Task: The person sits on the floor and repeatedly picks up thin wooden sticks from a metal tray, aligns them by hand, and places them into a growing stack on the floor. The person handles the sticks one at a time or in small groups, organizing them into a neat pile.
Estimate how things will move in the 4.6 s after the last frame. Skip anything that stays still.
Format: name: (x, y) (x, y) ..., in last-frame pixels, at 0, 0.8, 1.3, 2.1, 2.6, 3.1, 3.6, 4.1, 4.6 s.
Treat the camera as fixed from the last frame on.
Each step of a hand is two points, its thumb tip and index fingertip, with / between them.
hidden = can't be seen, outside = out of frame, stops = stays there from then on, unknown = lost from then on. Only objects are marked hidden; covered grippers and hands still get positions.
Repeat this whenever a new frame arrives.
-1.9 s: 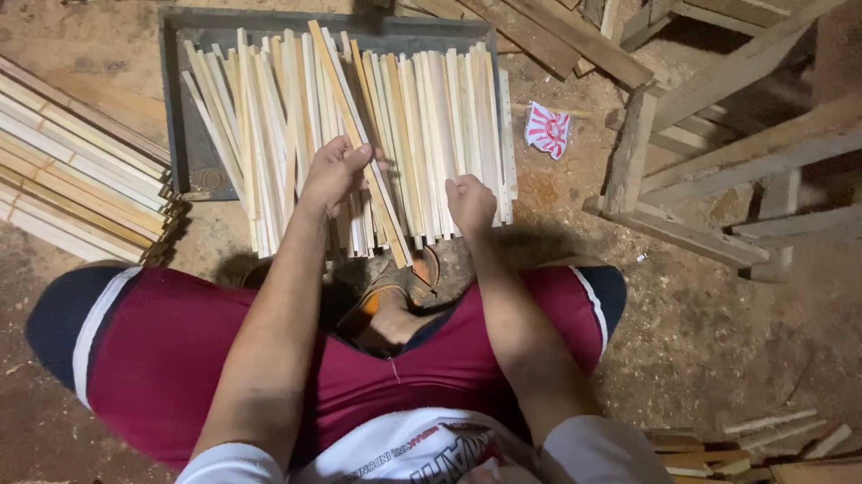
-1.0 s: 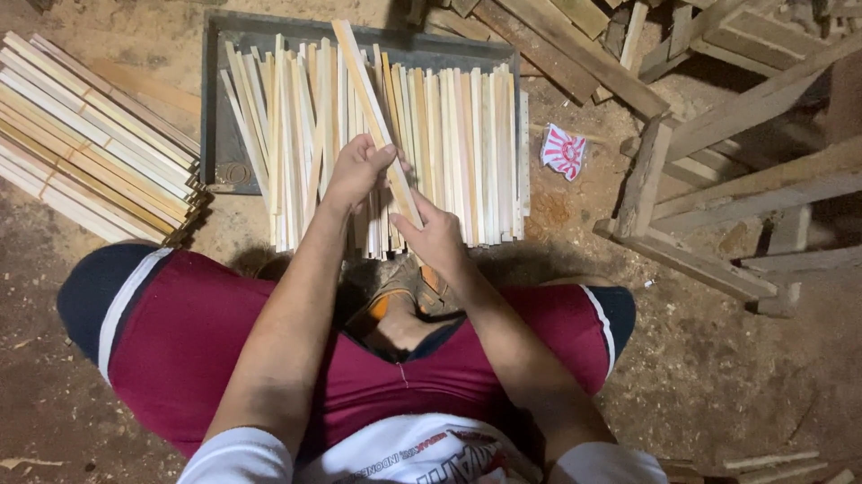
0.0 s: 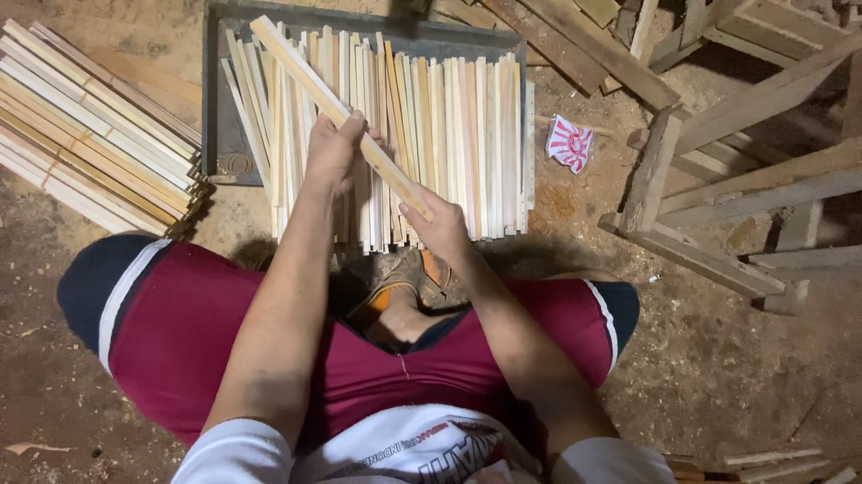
bundle of thin wooden sticks: (343, 118) (363, 115) (438, 145) (478, 189) (485, 172) (443, 188) (431, 191) (387, 182) (415, 196)
thin rubber band: hidden hidden hidden hidden hidden (471, 177) (478, 180) (417, 181) (532, 124)
left hand: (364, 113)/(355, 111) (381, 106)/(376, 104) (449, 108)/(450, 119) (492, 184)/(490, 191) (506, 160)/(498, 154) (468, 161)/(473, 166) (459, 186)/(455, 193) (412, 134)/(408, 143) (458, 203)/(455, 199)
right hand: (397, 210)/(403, 184) (388, 217)/(410, 175) (428, 221)/(435, 235) (523, 210)/(522, 217) (533, 161)/(523, 160) (491, 157)/(485, 162) (517, 133)/(503, 123) (425, 203)/(422, 215) (560, 117)/(525, 117)

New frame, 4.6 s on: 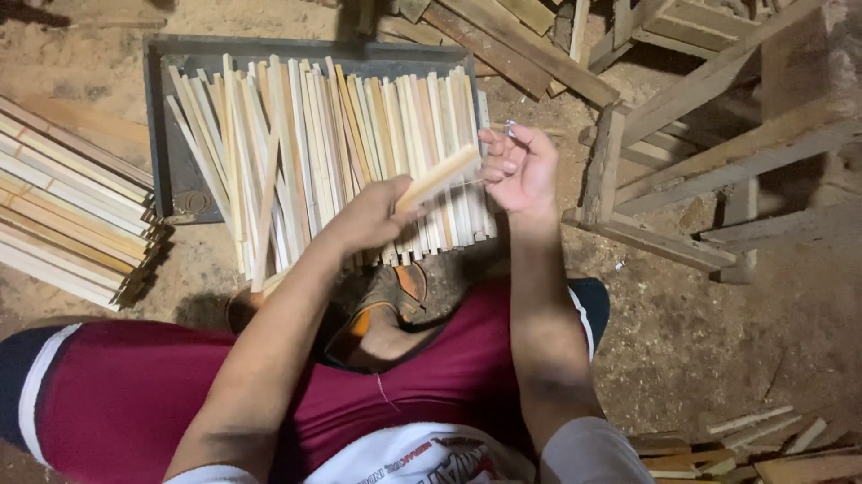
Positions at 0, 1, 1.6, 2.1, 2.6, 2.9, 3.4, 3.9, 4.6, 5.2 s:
bundle of thin wooden sticks: (384, 212) (322, 187) (307, 141) (280, 151) (219, 156) (104, 177) outside (9, 211) hidden hidden
thin rubber band: (488, 132) hidden hidden hidden (211, 149) (99, 175) outside hidden hidden hidden
left hand: (426, 215)/(423, 211) (272, 94)/(287, 95) (309, 125)/(327, 146) (269, 128)/(293, 146) (234, 159)/(251, 165) (124, 198)/(150, 196) (68, 250)/(38, 265) (84, 245)/(59, 256) (249, 142)/(288, 147) (415, 187)/(420, 194)
right hand: (512, 123)/(480, 126) (345, 256)/(344, 245) (349, 242)/(352, 222) (334, 244)/(339, 219) (286, 243)/(293, 222) (190, 249)/(194, 233) (94, 259)/(115, 243) (83, 230)/(121, 225) (309, 184)/(303, 151) (436, 214)/(449, 210)

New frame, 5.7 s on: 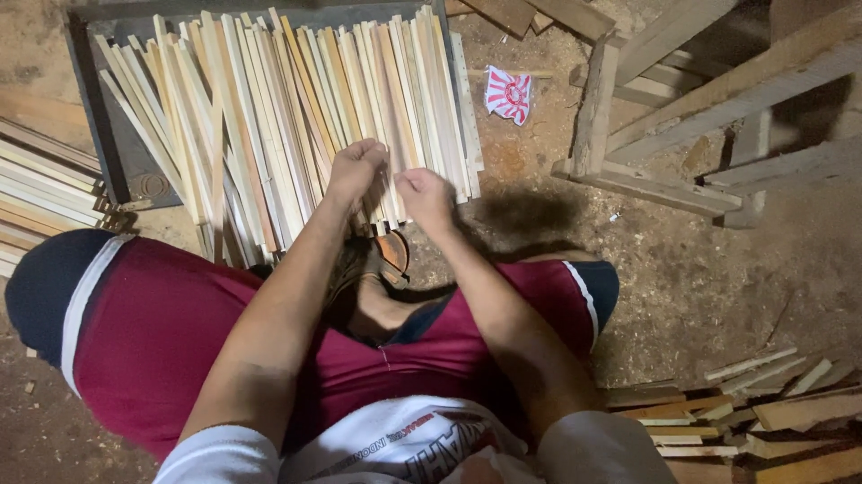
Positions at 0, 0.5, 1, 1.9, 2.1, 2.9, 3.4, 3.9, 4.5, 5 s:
bundle of thin wooden sticks: hidden (349, 114) (347, 111) (334, 118) (326, 117) (326, 117) (327, 114) (318, 106) (315, 118) (320, 113)
left hand: (382, 151)/(379, 149) (359, 130)/(359, 128) (354, 123)/(362, 129) (341, 125)/(352, 132) (336, 126)/(345, 126) (332, 125)/(345, 125) (325, 129)/(336, 123) (316, 120)/(334, 119) (328, 121)/(331, 121) (334, 121)/(337, 125)
right hand: (391, 182)/(395, 177) (416, 182)/(427, 175) (420, 170)/(422, 167) (386, 178)/(384, 176) (407, 182)/(418, 173) (407, 183)/(417, 176) (360, 189)/(363, 179) (354, 197)/(360, 186) (397, 186)/(410, 183) (387, 174)/(394, 168)

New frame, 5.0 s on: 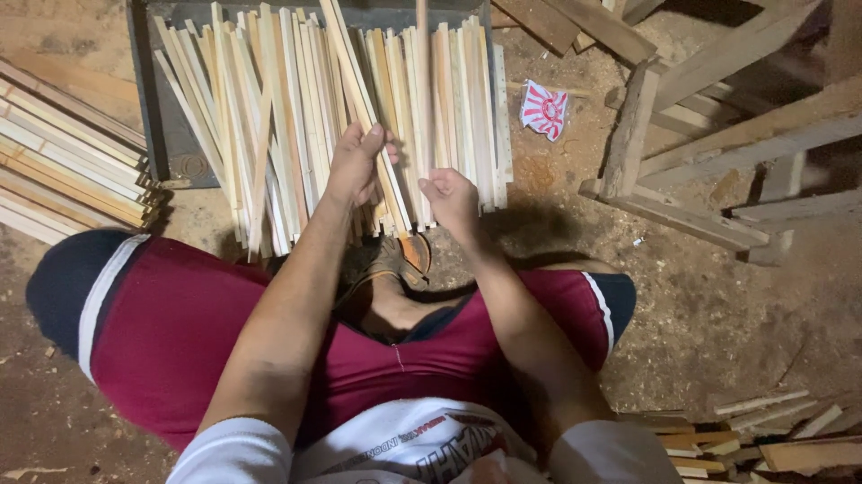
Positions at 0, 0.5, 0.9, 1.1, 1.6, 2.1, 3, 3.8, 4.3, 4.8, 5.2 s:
bundle of thin wooden sticks: (366, 114) (368, 113) (366, 104) (354, 97) (302, 81) (453, 66) (306, 109) (288, 117) (351, 74) (371, 100) (314, 74)
left hand: (380, 124)/(381, 128) (379, 122)/(379, 120) (379, 123)/(378, 122) (374, 106)/(379, 109) (300, 58)/(300, 59) (394, 92)/(403, 135) (279, 60)/(290, 67) (237, 45)/(259, 62) (389, 58)/(365, 57) (402, 83)/(381, 95) (309, 16)/(311, 50)
right hand: (421, 179)/(428, 173) (399, 190)/(401, 179) (377, 205)/(404, 155) (388, 203)/(396, 162) (491, 156)/(450, 146) (454, 3)/(436, 55) (399, 185)/(392, 200) (383, 218)/(380, 195) (359, 166)/(360, 167) (371, 184)/(381, 190) (374, 190)/(387, 185)

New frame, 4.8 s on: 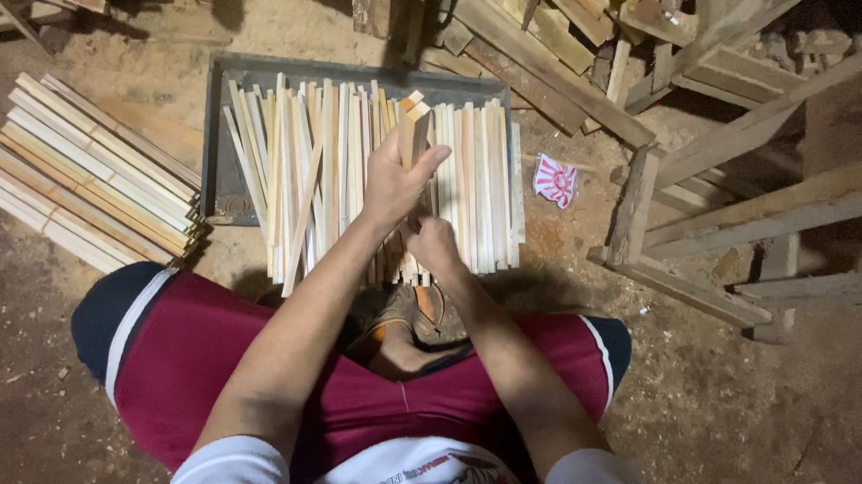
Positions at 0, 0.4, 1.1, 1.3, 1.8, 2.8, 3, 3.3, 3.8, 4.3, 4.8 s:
bundle of thin wooden sticks: (414, 159) (371, 135) (446, 216) (464, 231) (457, 228) (403, 226) (404, 227) (387, 242) (373, 223) (404, 258) (402, 241)
thin rubber band: hidden hidden hidden hidden hidden hidden (470, 181) (432, 193) (394, 215) hidden hidden
left hand: (446, 147)/(427, 155) (379, 92)/(374, 116) (486, 197)/(479, 203) (503, 222)/(488, 229) (494, 218)/(477, 228) (442, 186)/(438, 207) (440, 209)/(435, 229) (429, 198)/(427, 228) (398, 162)/(394, 181) (462, 268)/(442, 249) (442, 240)/(431, 208)
right hand: (402, 230)/(408, 236) (406, 235)/(417, 232) (543, 229)/(548, 246) (529, 251)/(529, 252) (517, 246)/(517, 248) (450, 193)/(443, 193) (490, 173)/(482, 177) (470, 183)/(447, 172) (437, 260)/(437, 275) (505, 193)/(487, 188) (431, 200)/(440, 173)

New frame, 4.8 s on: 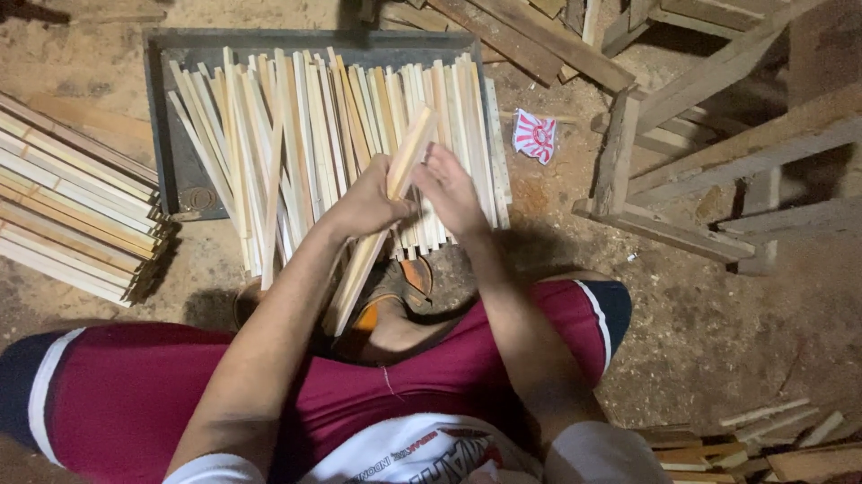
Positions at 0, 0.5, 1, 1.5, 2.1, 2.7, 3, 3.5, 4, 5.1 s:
bundle of thin wooden sticks: (381, 218) (434, 167) (375, 125) (285, 127) (250, 138) (228, 139) (118, 168) (29, 197) (7, 190) hidden
thin rubber band: hidden hidden (373, 119) (285, 127) (253, 133) (227, 137) (118, 168) (30, 198) (7, 190) hidden
left hand: (423, 213)/(408, 180) (435, 189)/(433, 201) (395, 150)/(398, 157) (294, 118)/(320, 140) (243, 123)/(275, 138) (281, 168)/(261, 171) (192, 190)/(172, 187) (100, 238)/(104, 228) (80, 234)/(84, 229) (365, 156)/(361, 152)
right hand: (407, 171)/(413, 140) (450, 112)/(432, 139) (408, 175)/(396, 171) (351, 220)/(356, 238) (325, 234)/(325, 209) (293, 227)/(299, 219) (209, 242)/(219, 235) (128, 250)/(146, 237) (119, 238)/(102, 215) (365, 183)/(366, 189)

